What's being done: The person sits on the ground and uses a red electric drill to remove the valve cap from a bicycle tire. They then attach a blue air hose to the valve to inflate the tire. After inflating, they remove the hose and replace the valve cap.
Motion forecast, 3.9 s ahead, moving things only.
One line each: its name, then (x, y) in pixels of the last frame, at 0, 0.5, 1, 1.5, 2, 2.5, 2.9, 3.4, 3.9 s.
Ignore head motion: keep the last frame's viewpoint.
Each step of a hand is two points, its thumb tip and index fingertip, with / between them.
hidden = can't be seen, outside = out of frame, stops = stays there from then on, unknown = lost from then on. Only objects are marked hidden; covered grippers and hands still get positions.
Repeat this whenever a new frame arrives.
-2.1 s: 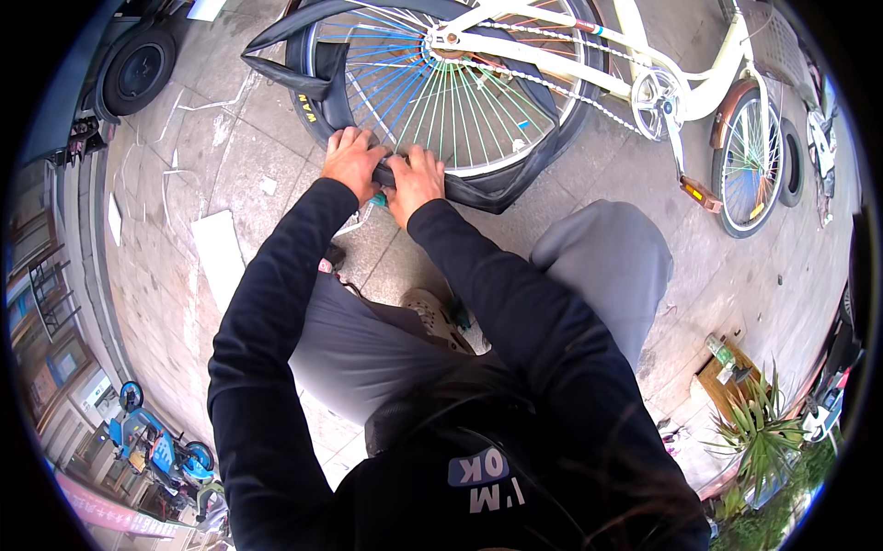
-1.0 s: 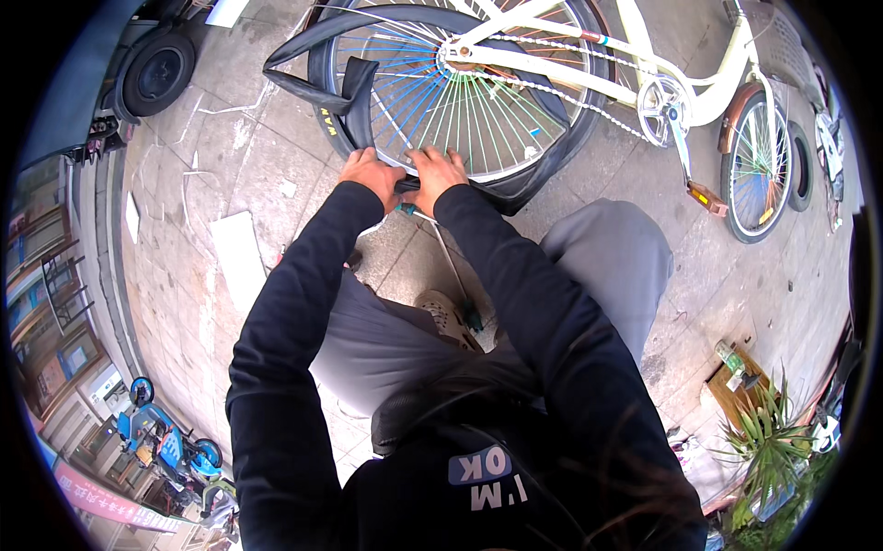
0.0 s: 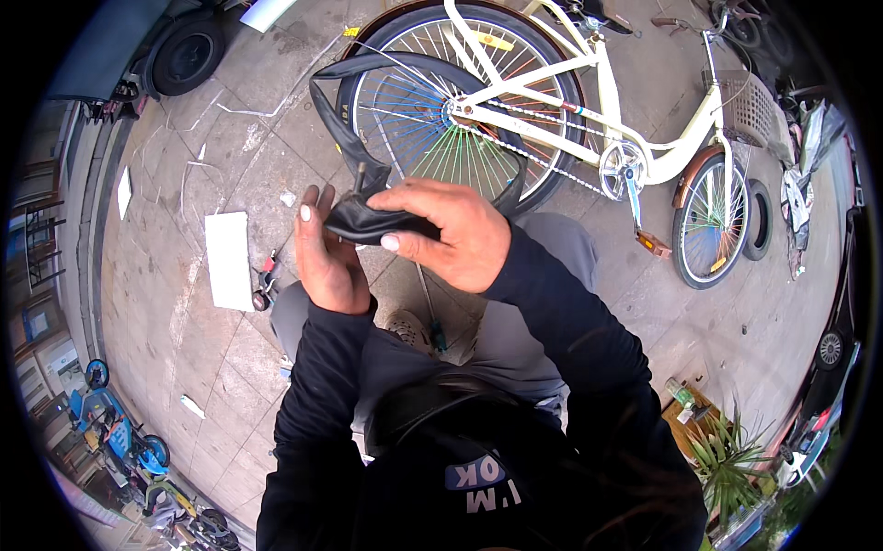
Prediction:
black rubber inner tube: (356, 218) (337, 323) (312, 295) (354, 319) (380, 329) (398, 261) (355, 278) (310, 238) (310, 238)
tire inflator gun with gauge, red grip and blue hose: (263, 287) (263, 287) (263, 287) (263, 287) (263, 287) (264, 278) (273, 325) (201, 355) (224, 333)
left hand: (300, 212)/(320, 191) (299, 297)/(309, 275) (297, 316)/(300, 286) (383, 324)/(365, 316) (409, 340)/(401, 332) (313, 513)/(310, 507) (276, 435)/(240, 428) (191, 377)/(205, 367) (210, 343)/(218, 334)
right hand: (393, 247)/(379, 210) (417, 317)/(388, 294) (389, 71)/(389, 69) (385, 251)/(379, 241) (289, 265)/(272, 252) (287, 266)/(280, 250) (303, 304)/(287, 300) (370, 206)/(373, 201) (361, 19)/(378, 4)

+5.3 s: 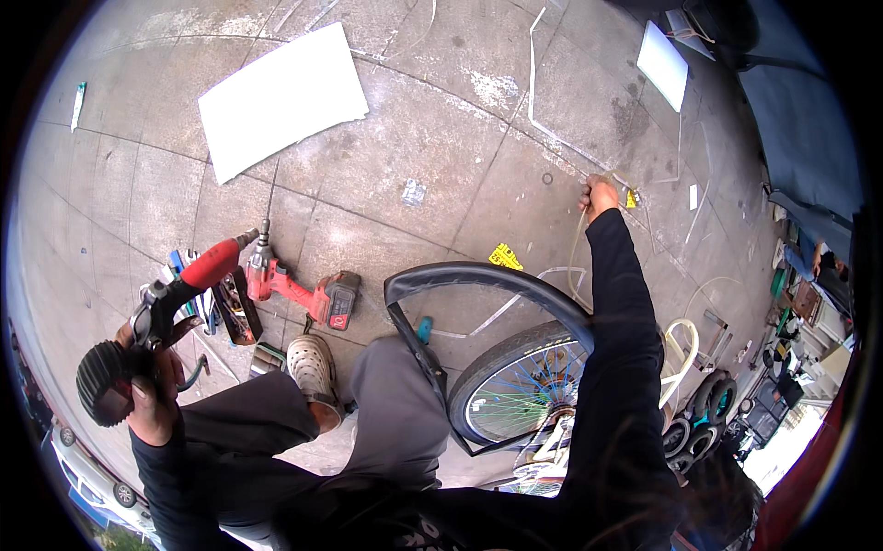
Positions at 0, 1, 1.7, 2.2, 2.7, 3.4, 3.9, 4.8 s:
black rubber inner tube: (395, 289) (395, 289) (395, 289) (395, 289) (395, 289) (410, 287) (455, 482) (471, 521)
tire inflator gun with gauge, red grip and blue hose: (155, 317) outside outside outside outside outside outside outside
yellowish air supply hose with metal coupler: (578, 234) outside outside outside (610, 517) stops
right hand: (591, 174)/(584, 179) outside outside outside outside/(491, 543) outside/(515, 549) (472, 525)/(490, 522) (454, 530)/(471, 517)

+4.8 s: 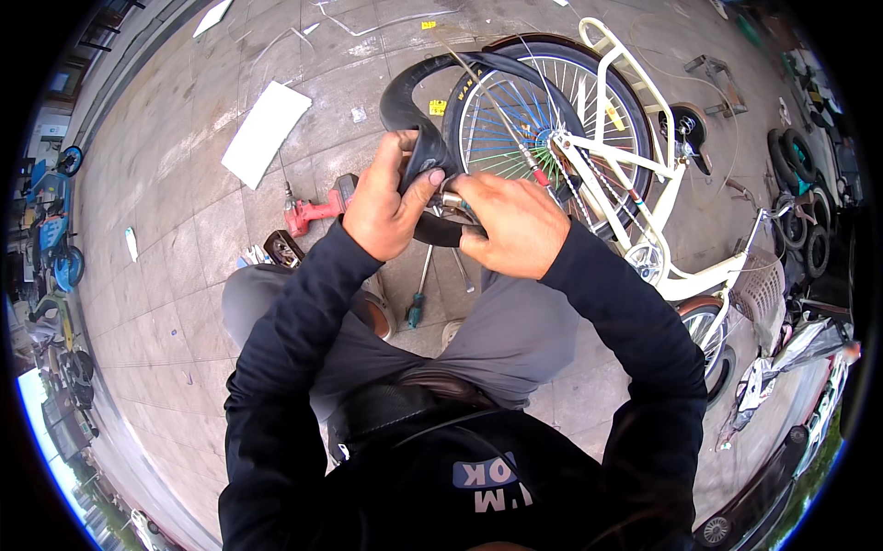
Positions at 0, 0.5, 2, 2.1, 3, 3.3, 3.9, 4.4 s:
black rubber inner tube: (428, 154) (406, 160) (371, 207) (368, 210) (388, 239) (388, 239) (388, 239) (384, 247)
tire inflator gun with gauge, red grip and blue hose: (549, 193) (552, 204) (595, 124) (600, 121) (483, 58) (480, 72) (507, 97) (517, 129)
left hand: (436, 175)/(423, 145) (415, 176)/(403, 153) (386, 208)/(381, 203) (386, 214)/(382, 209) (460, 32)/(476, 43) (455, 40)/(469, 50) (488, 66)/(498, 78) (509, 110)/(508, 120)
right hand: (468, 230)/(468, 195) (547, 208)/(559, 206) (578, 148)/(607, 126) (585, 145)/(615, 121) (593, 183)/(605, 187) (570, 171)/(602, 167) (568, 171)/(593, 160) (568, 205)/(574, 211)

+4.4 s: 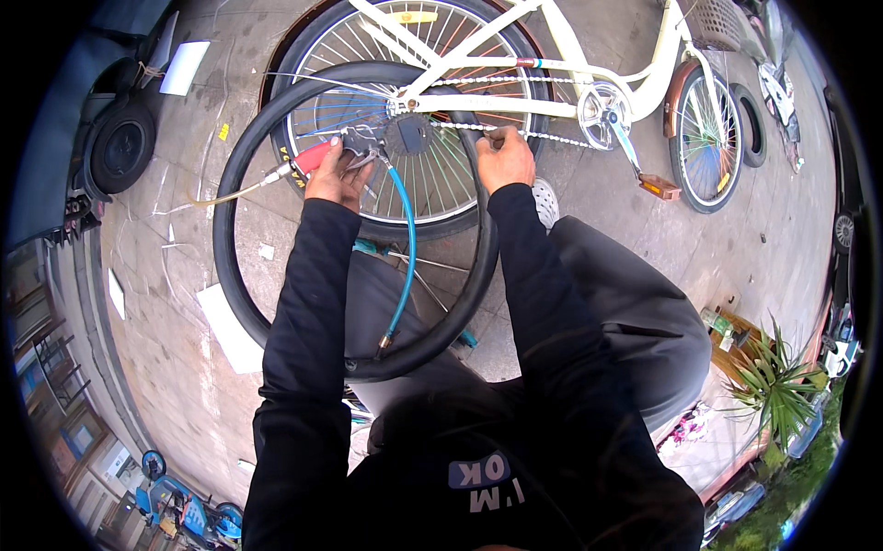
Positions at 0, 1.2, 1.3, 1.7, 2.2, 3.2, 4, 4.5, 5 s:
black rubber inner tube: (378, 369) (372, 368) (372, 369) (372, 365) (383, 361) (394, 356) (351, 377) stops
tire inflator gun with gauge, red grip and blue hose: (359, 145) (371, 140) (371, 140) (371, 140) (371, 140) (371, 140) (369, 136) (349, 150) (309, 126)
left hand: (333, 141)/(345, 142) (397, 74)/(393, 58) (399, 74)/(394, 57) (394, 71)/(407, 27) (401, 61)/(415, 36) (406, 61)/(414, 32) (368, 260)/(358, 256) (402, 329)/(381, 334) (413, 307)/(393, 304)
right hand: (478, 140)/(489, 136) (461, 143)/(480, 146) (463, 143)/(483, 146) (474, 134)/(499, 129) (435, 85)/(451, 80) (436, 88)/(453, 83) (402, 195)/(399, 201) (401, 173)/(391, 187) (367, 149)/(366, 158)

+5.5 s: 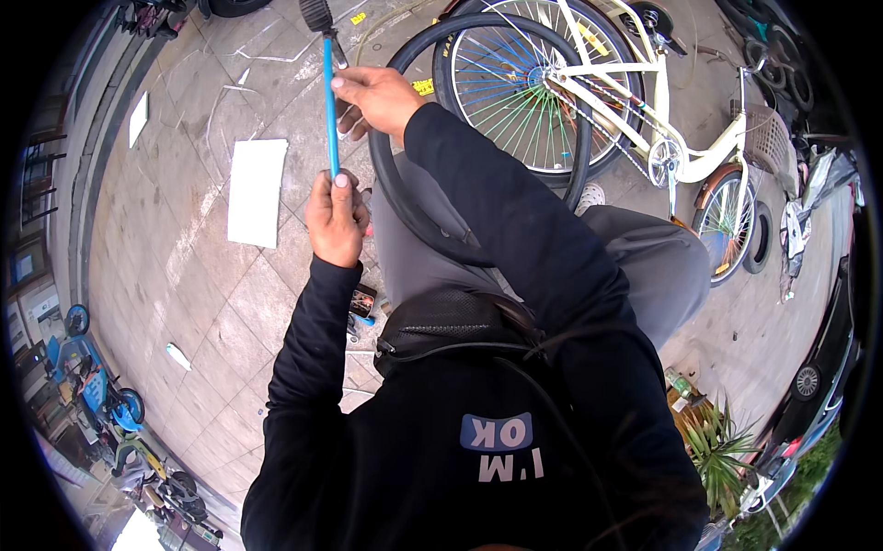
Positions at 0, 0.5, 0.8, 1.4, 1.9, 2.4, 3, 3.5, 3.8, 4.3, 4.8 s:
black rubber inner tube: (448, 245) (440, 243) (461, 235) (500, 199) (466, 231) (462, 193) stops
tire inflator gun with gauge, red grip and blue hose: (323, 25) (271, 217) (279, 217) (287, 216) stops
left hand: (338, 173)/(354, 184) (272, 227)/(281, 234) (304, 241)/(311, 250) (414, 100)/(390, 106) (400, 68)/(387, 61) (419, 18)/(409, 12) (316, 257)/(309, 257) (371, 212)/(360, 202) (408, 181)/(410, 176) stops
right hand: (344, 84)/(343, 85) (460, 240)/(474, 230) (498, 242)/(516, 217) (542, 184)/(537, 188) (585, 156)/(594, 164) (592, 199)/(595, 209) (445, 221)/(460, 212) (413, 205)/(405, 188) (525, 222)/(517, 203) (578, 261)/(590, 256) (552, 255)/(564, 240)

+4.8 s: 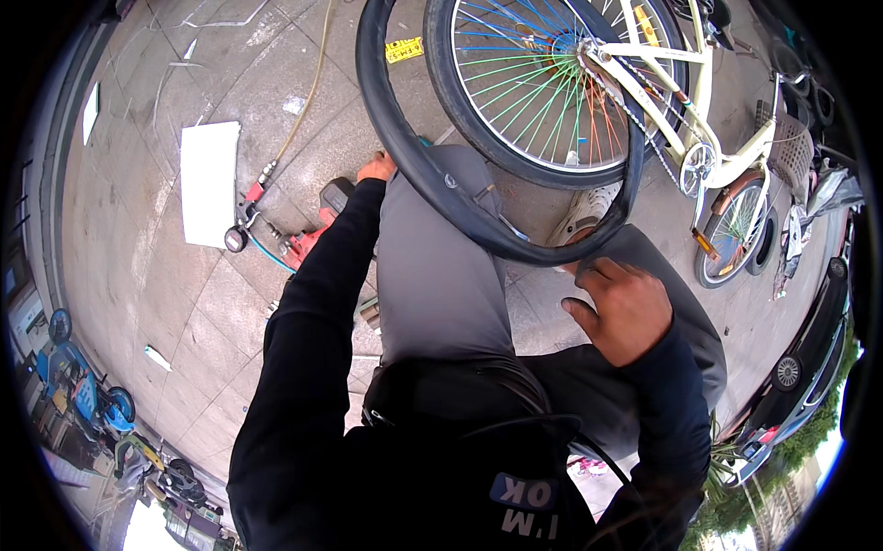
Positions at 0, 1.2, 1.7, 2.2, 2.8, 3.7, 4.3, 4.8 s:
black rubber inner tube: (469, 218) (469, 218) (496, 248) (527, 266) (533, 265) (509, 265) stops
small metal valve cap: hidden hidden hidden (425, 210) (434, 217) (443, 190) (486, 212) (480, 210)
left hand: (397, 160)/(388, 152) (399, 160)/(384, 162) (390, 156)/(379, 156) (478, 198)/(471, 177) (493, 211)/(488, 195) (435, 173)/(463, 149) (479, 195)/(501, 171) (474, 197)/(492, 169)
right hand: (576, 308)/(592, 288) (579, 298)/(585, 270) (512, 273)/(527, 250) (525, 276)/(531, 248) (524, 276)/(532, 256) (512, 281)/(517, 258) stops

